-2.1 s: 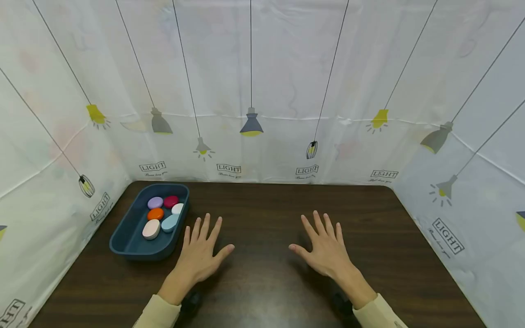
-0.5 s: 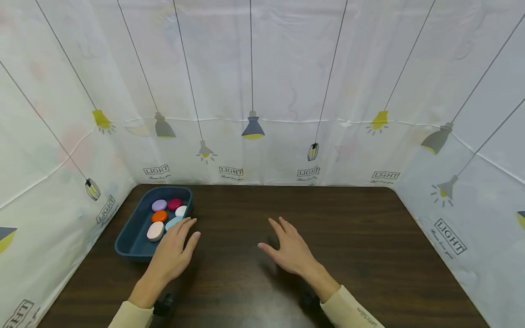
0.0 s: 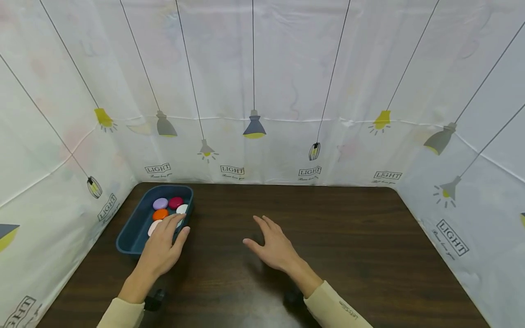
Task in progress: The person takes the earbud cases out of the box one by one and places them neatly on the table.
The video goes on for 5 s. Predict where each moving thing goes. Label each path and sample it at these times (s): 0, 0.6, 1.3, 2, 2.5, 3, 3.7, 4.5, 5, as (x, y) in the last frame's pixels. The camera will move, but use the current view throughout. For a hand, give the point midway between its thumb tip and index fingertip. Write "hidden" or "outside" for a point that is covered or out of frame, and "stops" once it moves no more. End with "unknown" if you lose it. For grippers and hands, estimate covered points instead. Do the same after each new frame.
dark blue plastic box: (157, 221) (157, 221) (157, 221) (157, 221) (157, 221) (157, 221) (160, 224) (166, 228) (171, 228)
pale pink oval earbud case: (153, 228) (153, 228) (153, 228) (153, 228) (153, 228) (153, 228) (153, 228) (165, 234) (170, 235)
light blue oval earbud case: (175, 223) (175, 223) (175, 223) (175, 223) (175, 223) (175, 223) (175, 223) (183, 227) (188, 228)
orange round earbud case: (161, 214) (161, 214) (161, 214) (161, 214) (161, 214) (161, 214) (161, 214) (167, 219) (172, 220)
left hand: (195, 221) (181, 216) (160, 209) (143, 215) (139, 220) (139, 225) (140, 227) (147, 228) (152, 228)
right hand: (256, 226) (245, 223) (229, 219) (217, 221) (208, 224) (200, 225) (187, 231) (192, 234) (196, 234)

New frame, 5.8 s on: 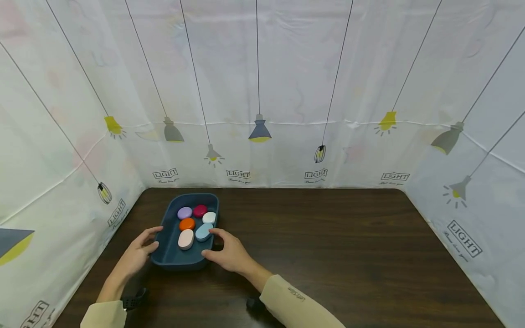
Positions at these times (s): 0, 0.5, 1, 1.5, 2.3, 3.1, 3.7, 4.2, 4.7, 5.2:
dark blue plastic box: (187, 231) (192, 232) (197, 232) (201, 232) (212, 232) (223, 233) (233, 234) (237, 235) stops
pale pink oval earbud case: (186, 239) (191, 240) (196, 240) (201, 240) (211, 240) (222, 241) (231, 242) (235, 243) stops
light blue oval earbud case: (203, 232) (209, 233) (214, 233) (219, 233) (229, 233) (240, 234) (250, 235) (253, 236) stops
orange round earbud case: (187, 224) (192, 225) (197, 225) (201, 225) (211, 225) (222, 225) (230, 226) stops
left hand: (169, 232) (175, 233) (180, 233) (185, 233) (197, 233) (207, 233) (218, 234) (222, 236) stops
right hand: (214, 238) (220, 238) (225, 238) (231, 238) (242, 240) (253, 241) (264, 242) (268, 243) (268, 242) (266, 232)

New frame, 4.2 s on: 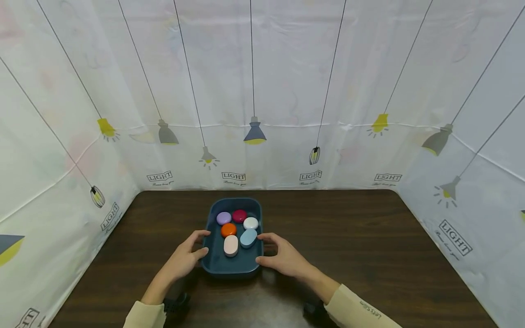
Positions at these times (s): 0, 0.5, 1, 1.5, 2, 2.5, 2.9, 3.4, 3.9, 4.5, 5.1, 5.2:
pale pink oval earbud case: (231, 245) (231, 245) (231, 245) (231, 245) (231, 245) (230, 246) (229, 248) (228, 249) (230, 245) (243, 233) (260, 209) (263, 206)
right hand: (263, 244) (264, 243) (261, 233) (247, 236) (238, 238) (235, 245) (233, 248) (233, 251) (233, 247) (244, 233) (264, 209) (266, 206)

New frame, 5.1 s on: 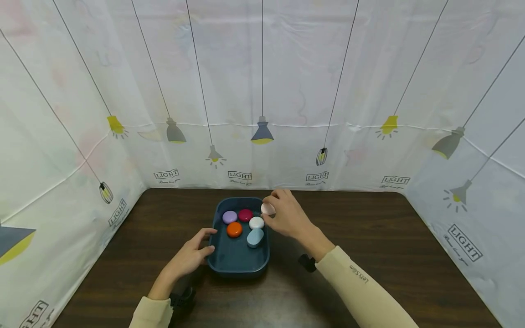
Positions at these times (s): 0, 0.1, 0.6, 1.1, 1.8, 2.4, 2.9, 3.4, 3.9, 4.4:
pale pink oval earbud case: (267, 209) (270, 206) (279, 200) (278, 208) (274, 211) (278, 212) stops
light blue oval earbud case: (255, 238) (255, 238) (255, 238) (255, 238) (255, 238) (255, 238) (255, 238) (255, 238) (249, 242) (245, 241)
right hand: (270, 209) (273, 206) (280, 200) (282, 207) (280, 206) (274, 206) (261, 216) (254, 232) (254, 239) (249, 242)

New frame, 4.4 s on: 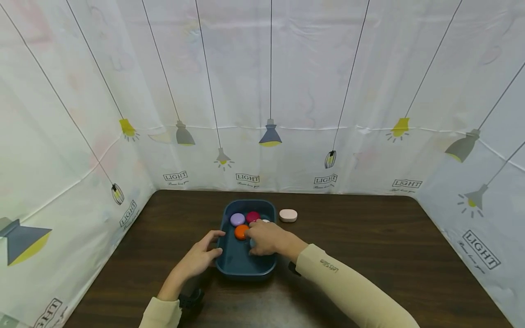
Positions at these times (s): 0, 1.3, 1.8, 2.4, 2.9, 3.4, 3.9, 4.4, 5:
light blue oval earbud case: (253, 243) (256, 235) (269, 227) (289, 210) (301, 203) (304, 206) (305, 214) stops
right hand: (256, 245) (257, 236) (271, 225) (289, 209) (301, 201) (306, 205) (307, 212) (307, 210) (301, 207)

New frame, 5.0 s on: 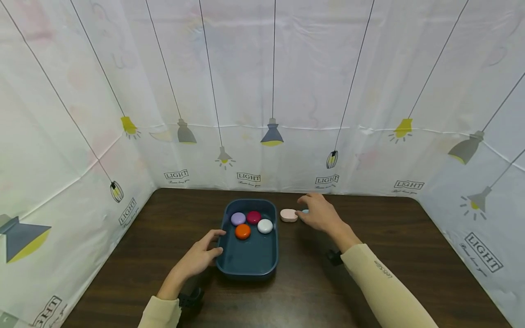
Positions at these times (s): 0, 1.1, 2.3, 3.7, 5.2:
orange round earbud case: (243, 231) (243, 231) (243, 233) (245, 244) (274, 222)
right hand: (302, 207) (270, 214) (247, 234) (249, 247) (276, 225)

